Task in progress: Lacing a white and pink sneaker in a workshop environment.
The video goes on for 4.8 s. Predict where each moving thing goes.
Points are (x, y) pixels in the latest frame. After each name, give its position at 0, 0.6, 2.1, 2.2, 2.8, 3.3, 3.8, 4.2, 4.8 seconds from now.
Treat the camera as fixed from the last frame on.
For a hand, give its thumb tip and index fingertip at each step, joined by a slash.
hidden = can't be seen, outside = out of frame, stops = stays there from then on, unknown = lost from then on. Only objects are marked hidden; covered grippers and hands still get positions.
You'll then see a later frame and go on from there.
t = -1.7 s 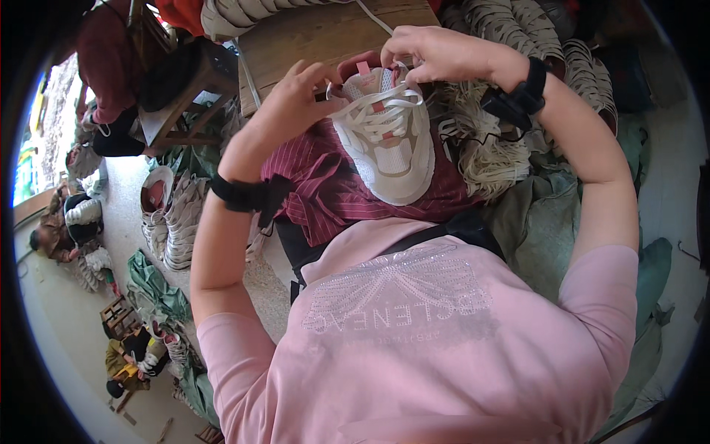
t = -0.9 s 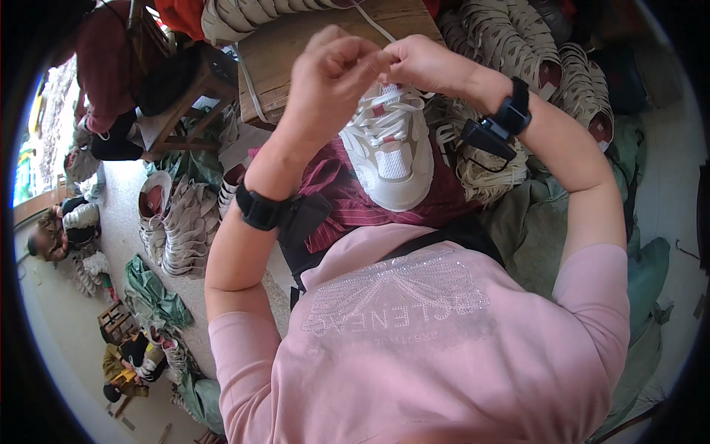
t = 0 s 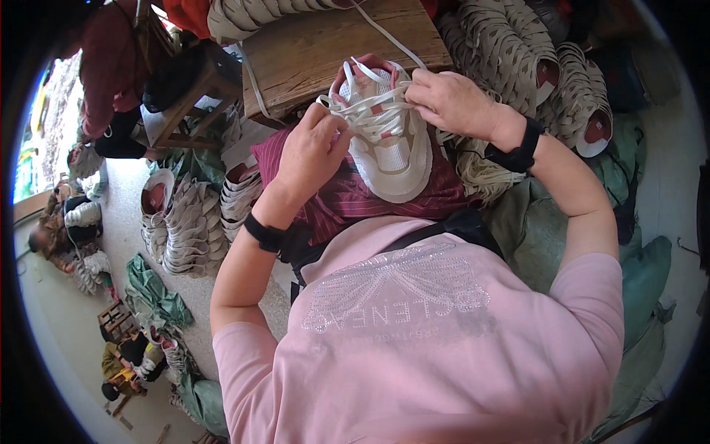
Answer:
white and pink sneaker upper: (385, 131) (385, 132) (383, 132) (383, 132) (387, 133) (404, 157) (454, 128) (527, 55) (488, 30)
white shoelace: (375, 104) (375, 102) (378, 106) (378, 106) (380, 103) (381, 194) (387, 173) (468, 65) (457, 65)
white bundling cord: (390, 37) (390, 37) (390, 37) (390, 37) (390, 37) (390, 37) (390, 37) (393, 43) (408, 43)
left hand: (350, 136)/(343, 131) (345, 130)/(338, 115) (304, 113)/(301, 107) (307, 106)/(306, 100) (336, 78)/(345, 75) (348, 99)/(355, 100) (415, 75)/(429, 59) (386, 59)/(408, 47) (393, 46)/(392, 38)
right hand: (421, 108)/(419, 100) (417, 104)/(413, 83) (426, 73)/(420, 73) (422, 73)/(416, 73) (405, 64)/(385, 80) (405, 89)/(376, 106) (502, 52)/(402, 87) (606, 60)/(495, 11) (504, 13)/(458, 6)

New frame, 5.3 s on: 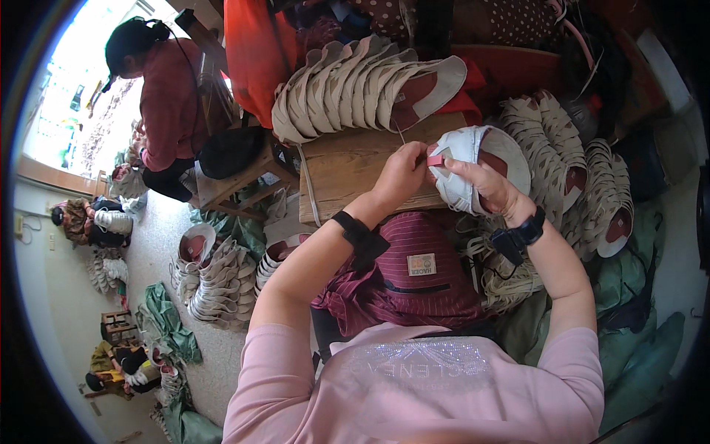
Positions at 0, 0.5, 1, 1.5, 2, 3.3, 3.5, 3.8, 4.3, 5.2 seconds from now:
white and pink sneaker upper: (475, 169) (447, 102) (444, 89) (453, 104) stops
white and pink sneaker upper: hidden hidden hidden hidden hidden (298, 250) (300, 252) (337, 264) (309, 283) (386, 233)
stack of nested sneaker uppers: (273, 264) (273, 264) (273, 264) (273, 264) (273, 264) (273, 264) (240, 291) (285, 292) (279, 295) (279, 295)
white bundling cord: (404, 140) (416, 135) (429, 130) (442, 126) (468, 136) (455, 165) stops
left hand: (427, 161)/(428, 153) (415, 155)/(399, 132) (427, 132)/(432, 128) (415, 124)/(420, 124) (316, 178)/(322, 171) (297, 264)/(296, 251) (299, 267)/(297, 269) (347, 287)/(348, 288) (295, 270)/(298, 274) (247, 196)/(250, 187)
right hand: (450, 160)/(432, 163) (408, 115)/(415, 87) (403, 121)/(416, 116) (458, 132)/(458, 132) (487, 147)/(482, 130) (539, 237)/(537, 236) (543, 253)/(542, 250) (531, 251)/(530, 247) (492, 228)/(489, 228) (406, 220)/(389, 207)

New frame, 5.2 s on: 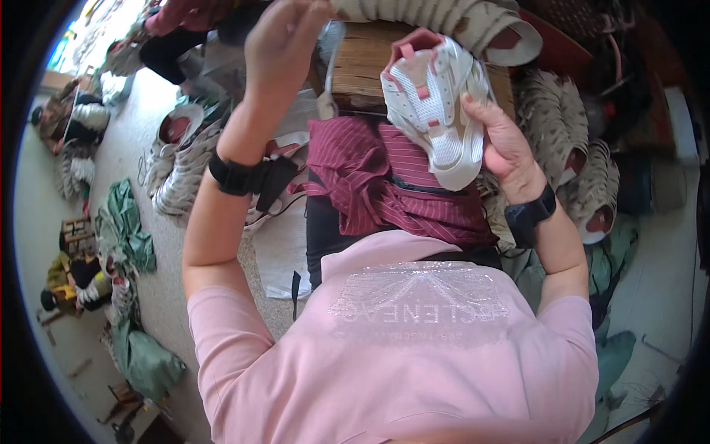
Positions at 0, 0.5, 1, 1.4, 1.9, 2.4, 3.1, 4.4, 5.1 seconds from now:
white and pink sneaker upper: (437, 109) (449, 153) (439, 167) (431, 161) (422, 162) (431, 160) (447, 159) stops
white shoelace: hidden hidden hidden hidden hidden hidden (526, 146) (453, 138) (446, 169)
left hand: (324, 12)/(324, 9) (452, 124)/(445, 87) (435, 130)/(425, 104) (423, 130)/(413, 103) (415, 128)/(404, 101) unknown
right hand: (466, 99)/(445, 86) (476, 160)/(467, 164) (453, 125)/(456, 107) (507, 201)/(508, 209) (495, 202)/(499, 204) (502, 192)/(506, 190) (532, 154)/(524, 150) (466, 176)/(459, 161) (456, 177)/(456, 172)

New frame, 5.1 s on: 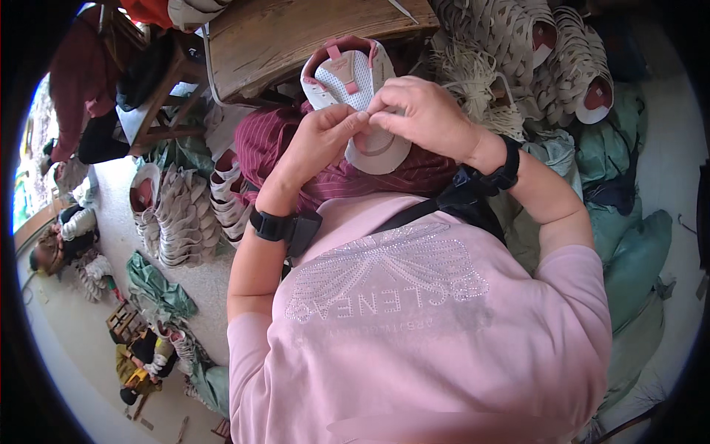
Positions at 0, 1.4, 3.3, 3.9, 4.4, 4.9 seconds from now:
white shoelace: (366, 115) (376, 114) (328, 135) (377, 113) (394, 106) (351, 125)
left hand: (361, 122)/(366, 135) (361, 133)/(367, 113) (172, 247)/(173, 246) (213, 221)/(209, 215) (186, 251)/(182, 247) (235, 136)/(239, 130)
right hand: (378, 120)/(377, 113) (383, 112)/(387, 107) (392, 118)/(383, 110) (499, 92)/(493, 89) (590, 120)/(590, 119) (467, 78)/(464, 77)

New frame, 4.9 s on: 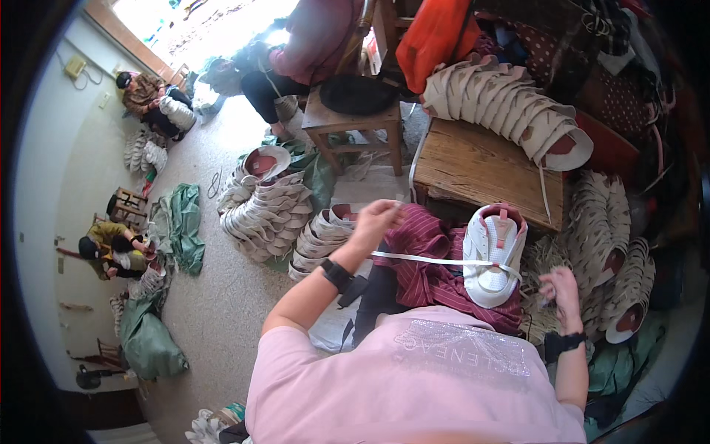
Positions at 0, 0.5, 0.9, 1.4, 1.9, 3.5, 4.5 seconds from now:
white shoelace: (472, 263) (485, 266) (483, 261) (488, 264) (480, 262) (487, 263) (481, 259)
left hand: (396, 208)/(398, 205) (473, 246)/(471, 250) (467, 254)/(465, 259) (474, 264)/(469, 271) (474, 261)/(470, 265) (477, 263)/(479, 254) (501, 139)/(541, 135)
right hand: (552, 274)/(550, 273) (511, 263)/(508, 264) (504, 262)/(502, 265) (505, 267)/(504, 270) (501, 268)/(501, 263) (509, 268)/(503, 256) (505, 268)/(512, 260)

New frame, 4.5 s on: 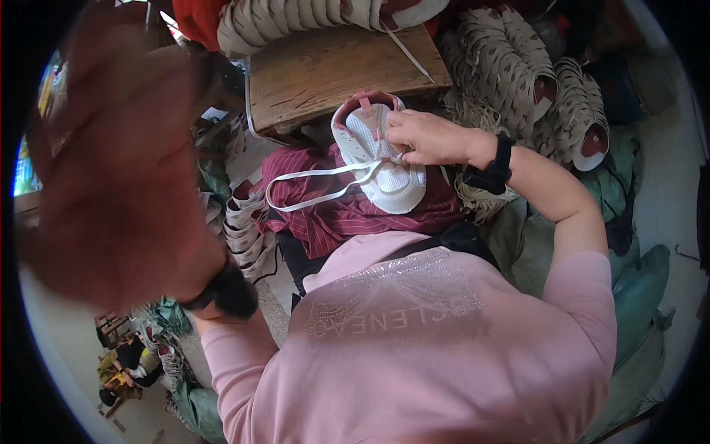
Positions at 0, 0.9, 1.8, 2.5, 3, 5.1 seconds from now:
white shoelace: (372, 165) (365, 167) (370, 167) (377, 169) (366, 171) (409, 140)
left hand: (105, 139)/(142, 65) (114, 282)/(95, 240) (321, 135)/(320, 120) (392, 157)/(395, 149) (356, 130)/(355, 125) (409, 175)/(412, 187)
right hand: (404, 159)/(405, 148) (403, 161)/(400, 148) (408, 161)/(404, 149) (408, 164)/(409, 157) (385, 145)/(389, 145) outside

